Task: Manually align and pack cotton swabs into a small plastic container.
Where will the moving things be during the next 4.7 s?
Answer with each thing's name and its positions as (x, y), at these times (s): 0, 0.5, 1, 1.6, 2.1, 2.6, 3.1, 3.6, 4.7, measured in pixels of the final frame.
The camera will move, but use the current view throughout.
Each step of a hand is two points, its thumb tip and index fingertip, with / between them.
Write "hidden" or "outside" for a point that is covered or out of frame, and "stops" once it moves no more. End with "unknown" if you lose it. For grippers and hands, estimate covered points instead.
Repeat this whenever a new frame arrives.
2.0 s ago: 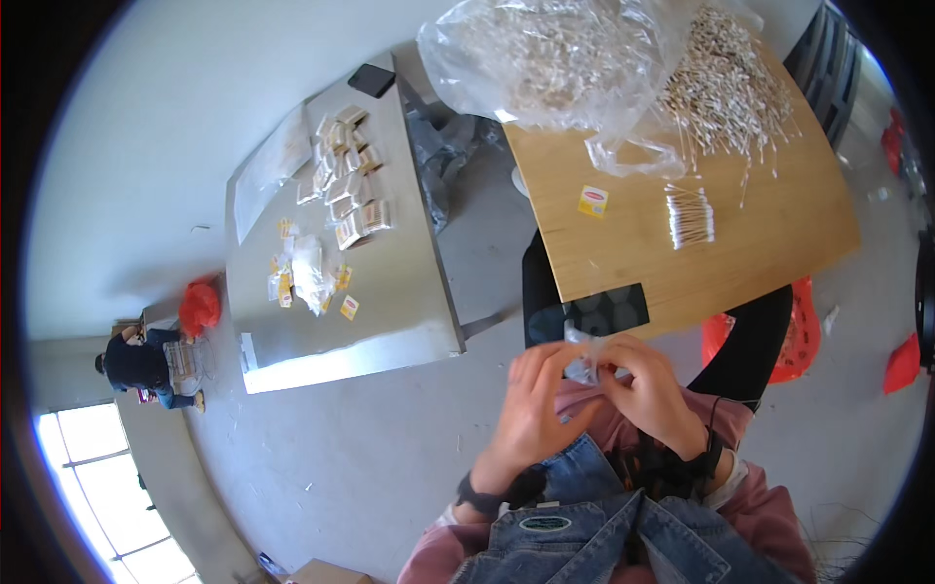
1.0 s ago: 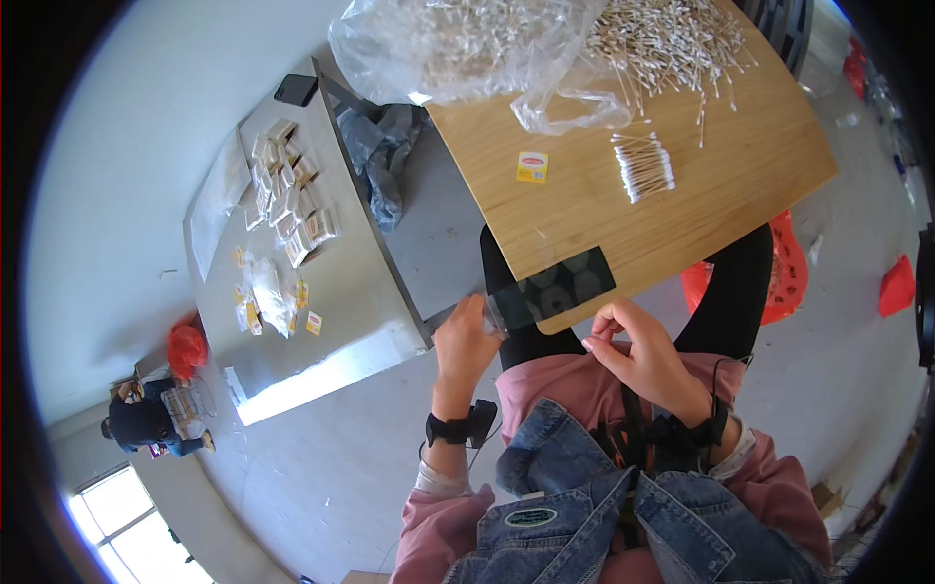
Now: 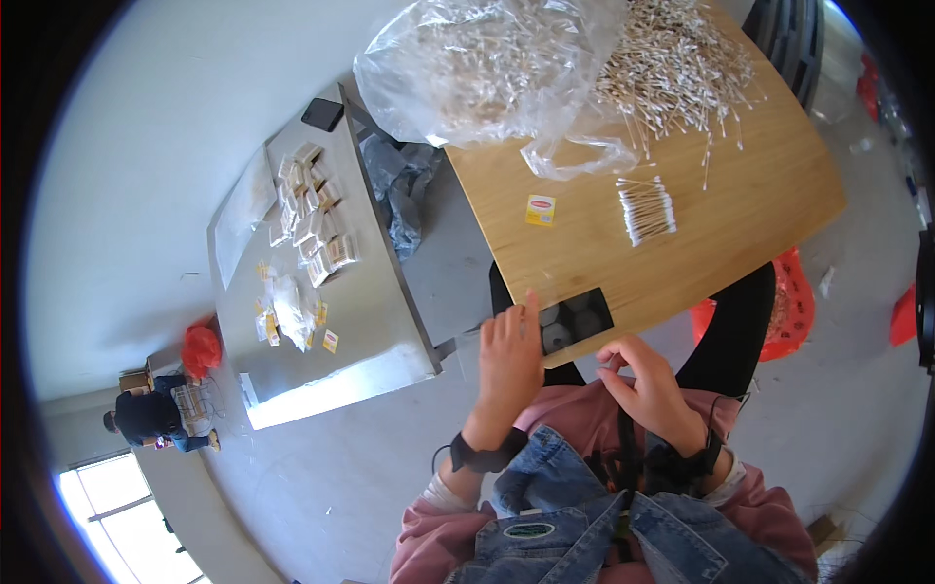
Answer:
small clear plastic bag: (522, 343) (526, 346) (539, 340) (505, 351) stops
yellow label card: (541, 210) (541, 210) (541, 210) (541, 210) (522, 195) (538, 192) stops
bunch of cotton swabs: hidden hidden hidden hidden hidden (639, 241) (640, 261) (648, 262) (649, 272)
left hand: (529, 350)/(526, 292) (523, 363)/(518, 300) (542, 358)/(526, 293) (564, 302)/(552, 273) (529, 196)/(511, 195) (630, 284)/(624, 268) (635, 282)/(636, 260) (638, 280)/(640, 258) (637, 285)/(641, 272)
right hand: (601, 372)/(606, 357) (616, 365)/(618, 347) (626, 358)/(623, 339) (620, 354)/(619, 335) (660, 304)/(663, 283) (666, 252)/(662, 236) (661, 276)/(657, 259) (660, 274)/(656, 245) (652, 233)/(653, 229)

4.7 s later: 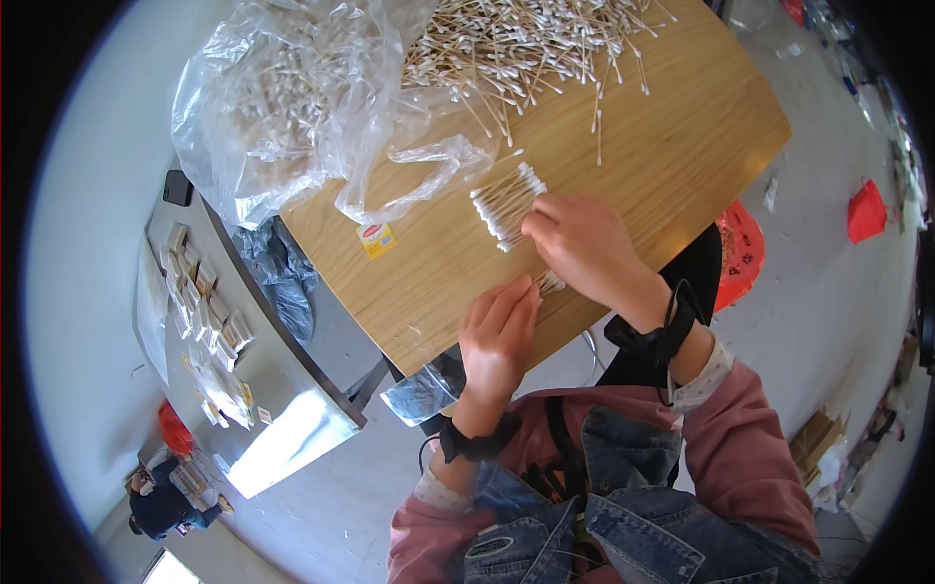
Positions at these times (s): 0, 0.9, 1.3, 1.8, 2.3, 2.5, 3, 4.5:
bunch of cotton swabs: (542, 286) (514, 301) (504, 283) (511, 296) (509, 289) (506, 292) (516, 284) (514, 284)
left hand: (532, 303)/(532, 290) (580, 329)/(508, 274) (575, 324)/(507, 265) (514, 321)/(475, 266) (458, 313)/(427, 271) (450, 313)/(426, 270) (550, 299)/(483, 254) (507, 283)/(497, 277)
right hand: (538, 235)/(537, 232) (585, 276)/(579, 262) (575, 281)/(569, 265) (544, 297)/(516, 260) (533, 286)/(532, 233) (543, 273)/(536, 227) (587, 262)/(569, 219) (544, 313)/(560, 298)

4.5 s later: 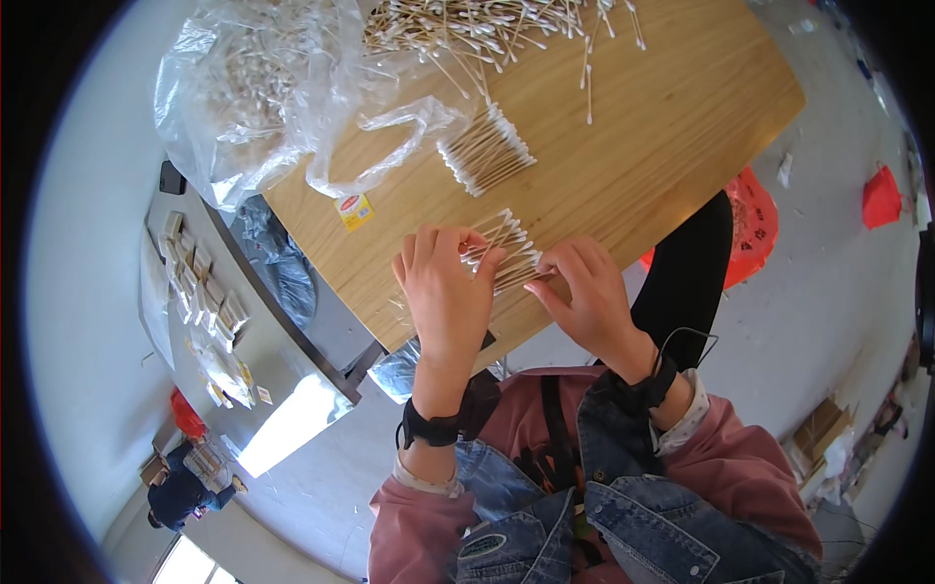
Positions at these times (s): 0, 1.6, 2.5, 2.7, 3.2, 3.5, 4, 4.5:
left hand: (493, 254)/(481, 247) (515, 307)/(512, 304) (489, 263)/(485, 258) (489, 267)/(485, 262) (506, 282)/(490, 236) (569, 278)/(495, 209) (571, 287)/(505, 224) (423, 292)/(396, 236)
right hand: (534, 285)/(550, 269) (578, 272)/(578, 242) (528, 285)/(535, 253) (528, 286)/(537, 249) (533, 281)/(539, 242) (584, 261)/(589, 226) (563, 255)/(565, 222) (545, 231)/(528, 189)

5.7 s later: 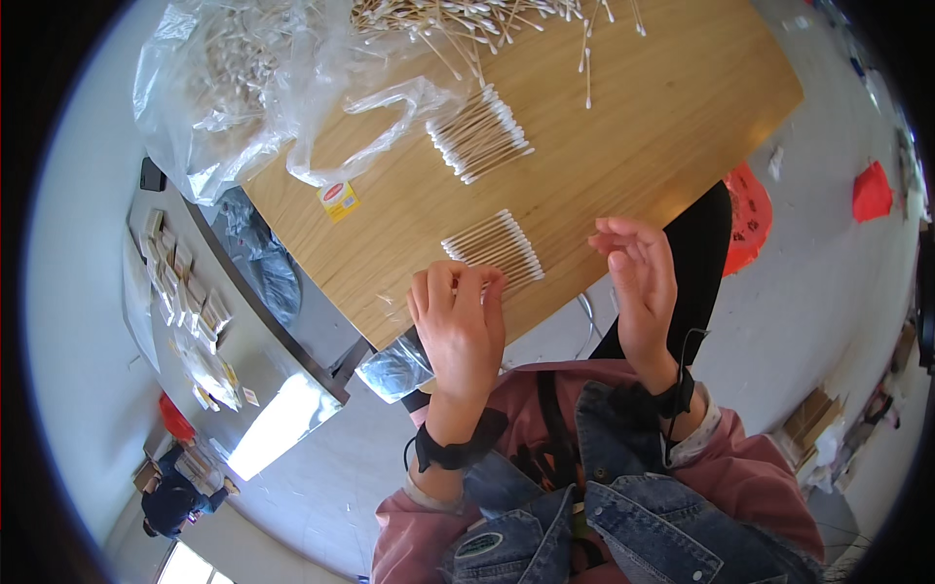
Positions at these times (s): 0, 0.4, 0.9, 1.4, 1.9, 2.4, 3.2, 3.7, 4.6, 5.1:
left hand: (498, 282)/(492, 277) (498, 280)/(495, 275) (488, 286)/(483, 279) (521, 282)/(468, 221) (563, 284)/(475, 214) (570, 283)/(480, 216) unknown
right hand: (611, 254)/(611, 221) (548, 307)/(543, 296) (526, 307)/(524, 289) (758, 270)/(758, 257) (574, 262)/(564, 259) (567, 257)/(558, 261) (554, 236)/(551, 239) (556, 232)/(544, 233) (550, 226)/(530, 217) (546, 219)/(530, 217)

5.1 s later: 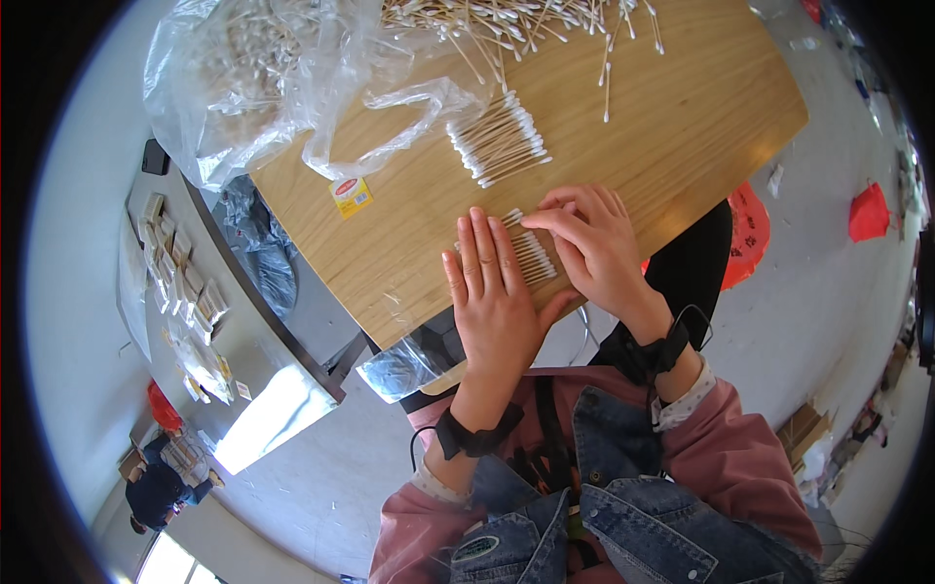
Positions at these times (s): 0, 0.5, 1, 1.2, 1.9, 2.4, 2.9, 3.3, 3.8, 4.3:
bunch of cotton swabs: hidden (514, 262) (505, 268) (500, 270) (496, 290) (497, 286) (468, 317) (461, 329) (434, 344) (423, 356)
single cotton swab: (505, 218) (487, 207) (503, 186) stops
right hand: (555, 227)/(541, 224) (525, 192)/(522, 186) (519, 220)/(512, 167) (489, 222)/(471, 170) (478, 249)/(455, 200) (478, 249)/(447, 201) (449, 281)/(410, 246) (441, 300)/(404, 263) (412, 317)/(378, 282) (408, 328)/(370, 295)

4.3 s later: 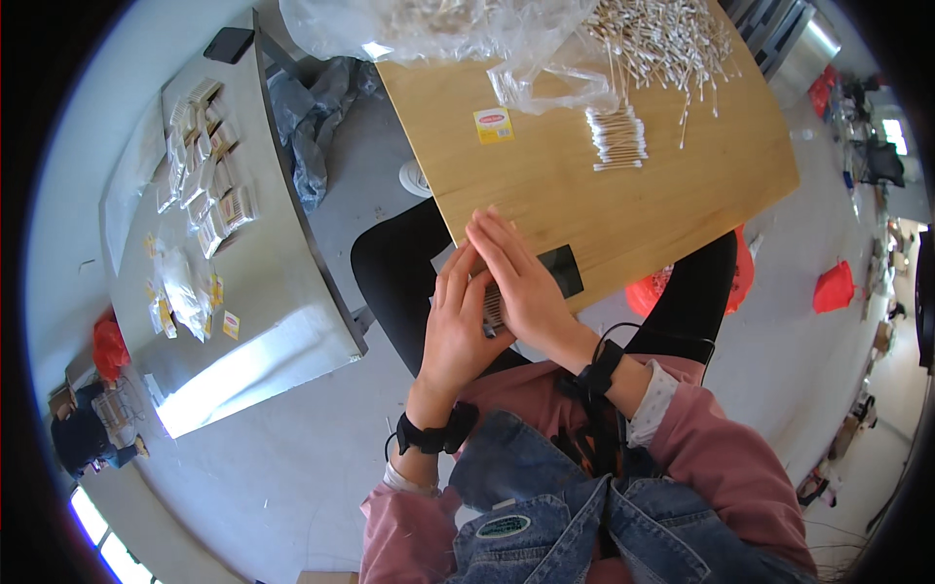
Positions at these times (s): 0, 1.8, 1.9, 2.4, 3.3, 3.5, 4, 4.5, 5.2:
yellow label card: (492, 126) (535, 294) (531, 293) (500, 304) (500, 304) (498, 304) stops
left hand: (512, 317)/(496, 268) (491, 294)/(471, 300) (491, 295)/(471, 301) (492, 297)/(473, 301) (471, 292)/(465, 303) (473, 295)/(456, 291) (506, 325)/(488, 276) (488, 303)/(467, 274) (587, 233)/(587, 193)
right hand: (490, 272)/(472, 225) (535, 290)/(549, 277) (532, 287)/(546, 272) (515, 285)/(522, 279) (552, 274)/(531, 233) (549, 273)/(527, 233) (544, 280)/(522, 235) (605, 223)/(614, 187) (623, 182)/(620, 155)

